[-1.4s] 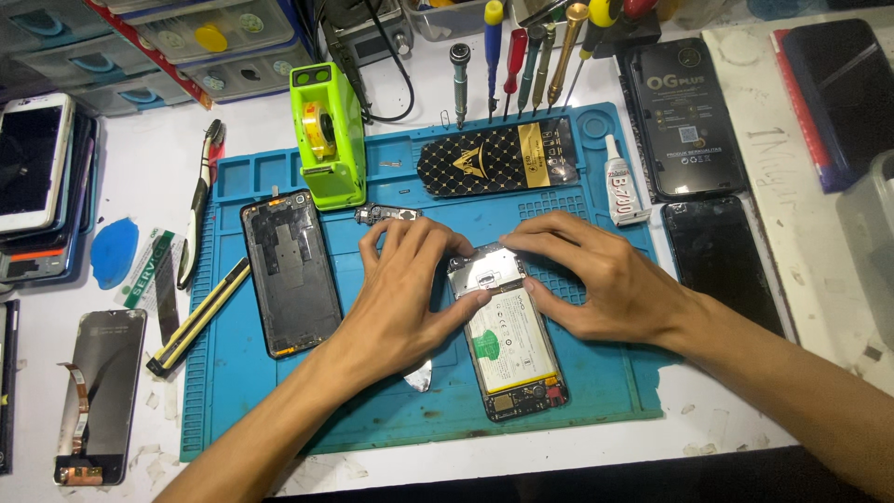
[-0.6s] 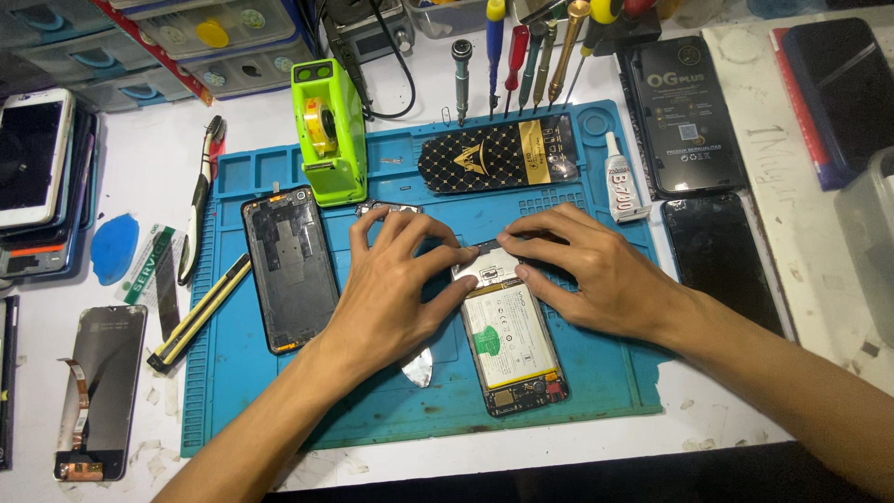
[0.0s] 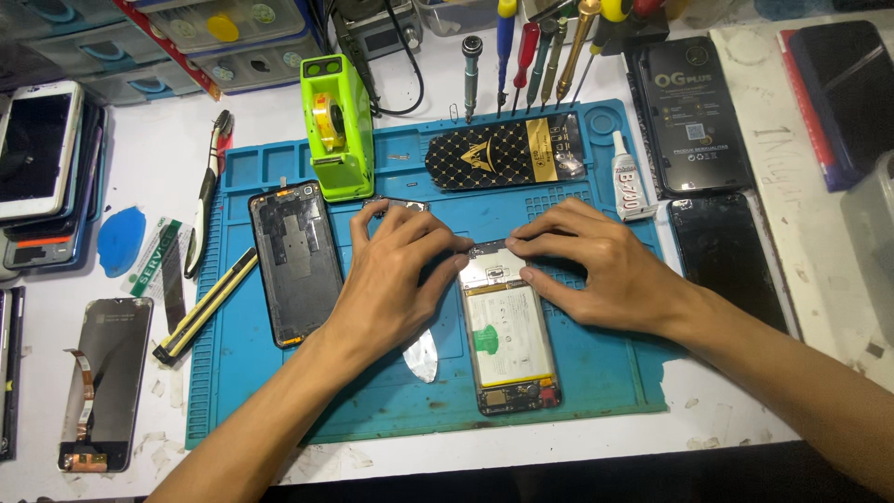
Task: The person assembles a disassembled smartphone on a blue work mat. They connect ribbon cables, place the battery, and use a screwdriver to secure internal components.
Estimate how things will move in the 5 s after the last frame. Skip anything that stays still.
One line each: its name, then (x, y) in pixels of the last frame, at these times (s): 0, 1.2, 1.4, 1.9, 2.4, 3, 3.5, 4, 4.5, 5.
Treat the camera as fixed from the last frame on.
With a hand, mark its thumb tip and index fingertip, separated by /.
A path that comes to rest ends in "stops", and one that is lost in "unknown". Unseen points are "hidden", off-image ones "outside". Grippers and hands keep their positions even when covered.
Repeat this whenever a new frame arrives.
grey precision screwdriver: (471, 77) (471, 77) (471, 77) (471, 77) (471, 77) (465, 73) (470, 54) (441, 256) (457, 251) (476, 259)
left hand: (468, 261)/(467, 249) (326, 183)/(315, 192) (286, 204)/(249, 248) (397, 236)/(384, 247) (463, 86)/(472, 12) (475, 107)/(464, 104) (494, 91)/(477, 90) (492, 269)/(506, 252) (468, 260)/(479, 246) (466, 262)/(460, 263)
right hand: (522, 278)/(508, 248) (520, 288)/(492, 253) (522, 296)/(476, 264) (511, 296)/(462, 269) (518, 288)/(475, 274) (522, 285)/(471, 275) (521, 285)/(476, 274) (512, 281)/(499, 264) (521, 266)/(513, 255) (526, 260)/(513, 253)

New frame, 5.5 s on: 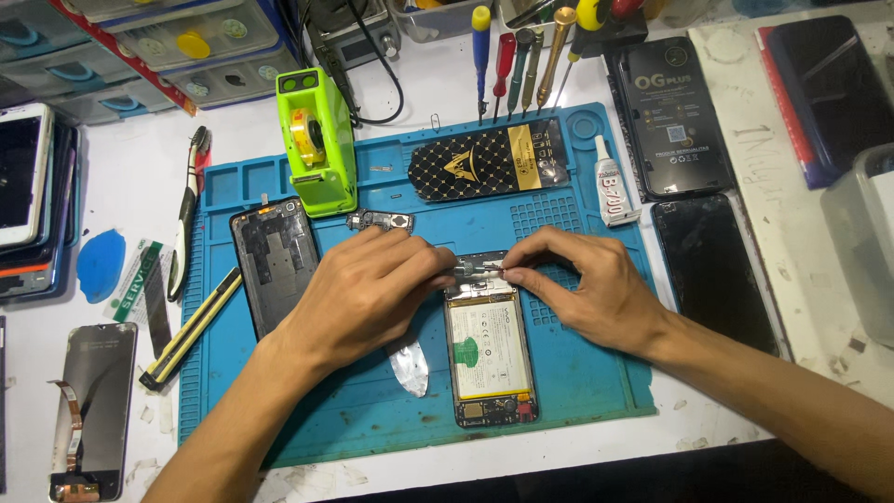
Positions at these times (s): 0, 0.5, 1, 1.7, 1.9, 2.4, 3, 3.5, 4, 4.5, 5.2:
left hand: (448, 269)/(453, 270) (448, 273)/(457, 270) (448, 274)/(445, 273) (451, 276)/(449, 276) (448, 278)/(446, 275) (447, 270)/(445, 274) (445, 265)/(442, 274) (461, 288)/(450, 287) (482, 289)/(441, 292) (481, 284)/(444, 289) (447, 290)/(480, 265)
right hand: (514, 272)/(505, 263) (513, 275)/(503, 268) (512, 276)/(508, 268) (508, 278)/(507, 274) (511, 278)/(507, 274) (511, 279)/(503, 261) (513, 276)/(500, 275) (513, 282)/(499, 280) (504, 296)/(492, 281) (505, 296)/(492, 279) (512, 294)/(502, 288)

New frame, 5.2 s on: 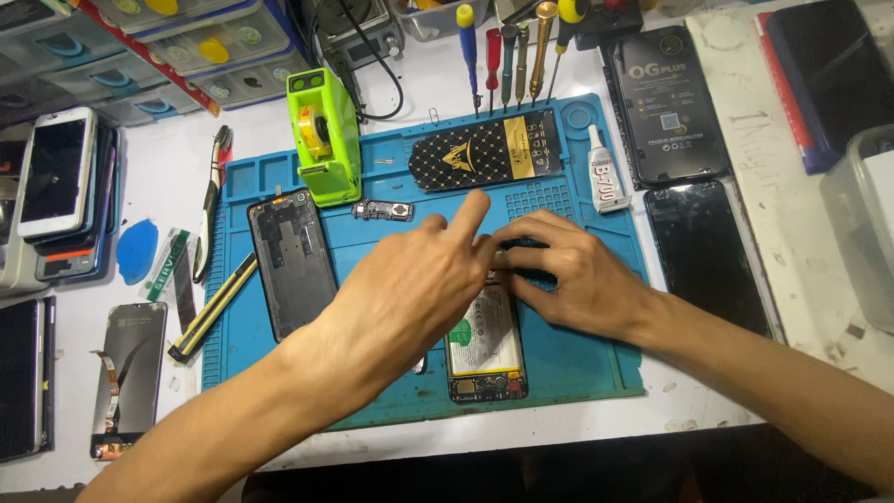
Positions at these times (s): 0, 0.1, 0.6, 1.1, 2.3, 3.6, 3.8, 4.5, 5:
left hand: (439, 273)/(470, 249) (435, 275)/(479, 238) (467, 243)/(466, 257) (480, 252)/(473, 263) (449, 258)/(428, 245) (443, 257)/(439, 261) (460, 271)/(430, 260) (465, 275)/(430, 271) (462, 273)/(429, 273)
right hand: (501, 276)/(492, 271) (501, 277)/(491, 273) (501, 281)/(496, 271) (507, 274)/(500, 274) (498, 284)/(489, 260) (497, 261)/(495, 254) (504, 259)/(501, 250) (498, 272)/(499, 257) (496, 280)/(499, 260)

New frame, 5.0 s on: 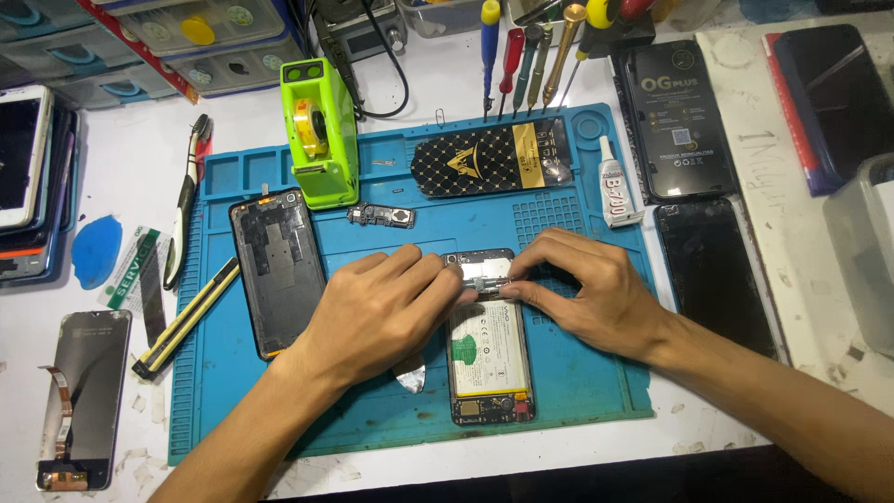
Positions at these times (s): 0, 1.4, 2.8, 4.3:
left hand: (474, 290)/(438, 289) (464, 279)/(429, 280) (426, 291)/(421, 289) (411, 323)/(465, 273)
right hand: (508, 297)/(511, 276) (512, 279)/(514, 266) (504, 307)/(491, 275) (504, 308)/(500, 280)

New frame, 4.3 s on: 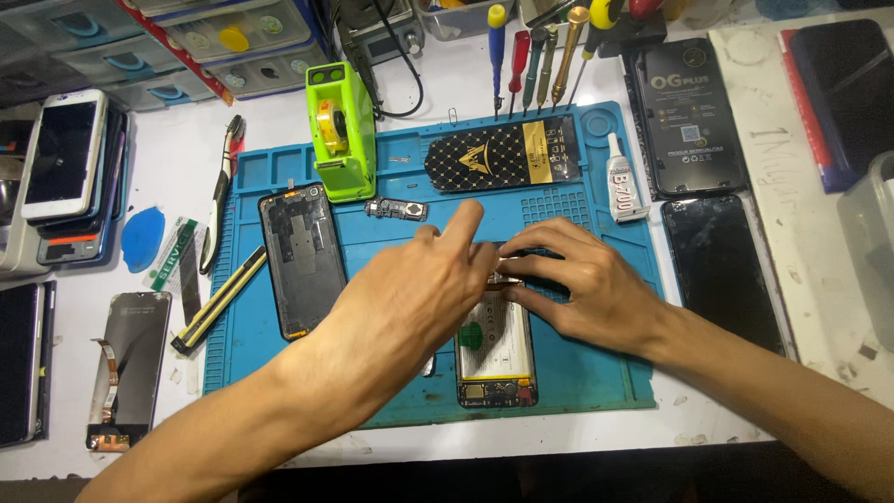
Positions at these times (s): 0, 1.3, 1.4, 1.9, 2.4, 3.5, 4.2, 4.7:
left hand: (416, 310)/(466, 263) (454, 266)/(458, 281) (429, 308)/(467, 270) (448, 272)/(463, 271) (470, 240)/(433, 244) (468, 254)/(432, 261) stops
right hand: (503, 296)/(499, 269) (502, 295)/(495, 270) (501, 295)/(496, 270) (504, 294)/(499, 270) (507, 288)/(506, 256) (513, 277)/(519, 256) stops

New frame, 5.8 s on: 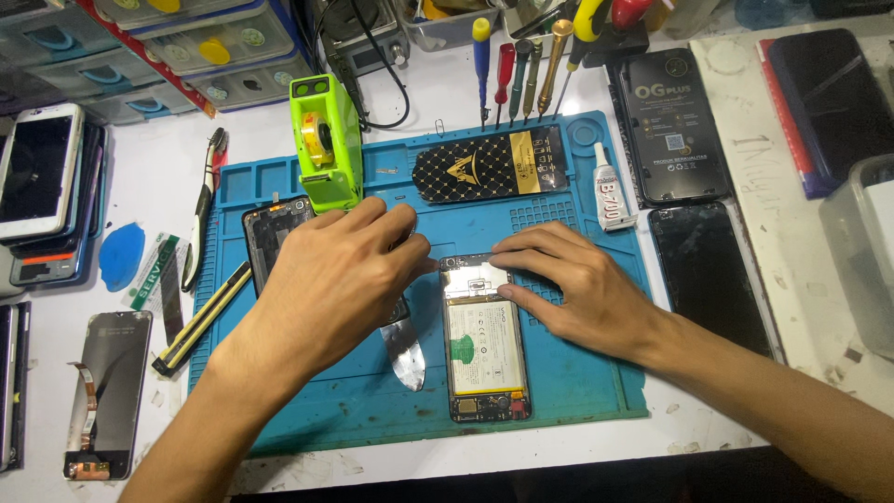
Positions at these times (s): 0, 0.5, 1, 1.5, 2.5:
left hand: (400, 264)/(401, 261) (390, 270)/(423, 250) (437, 274)/(453, 245) (420, 272)/(449, 239) (412, 254)/(429, 259)

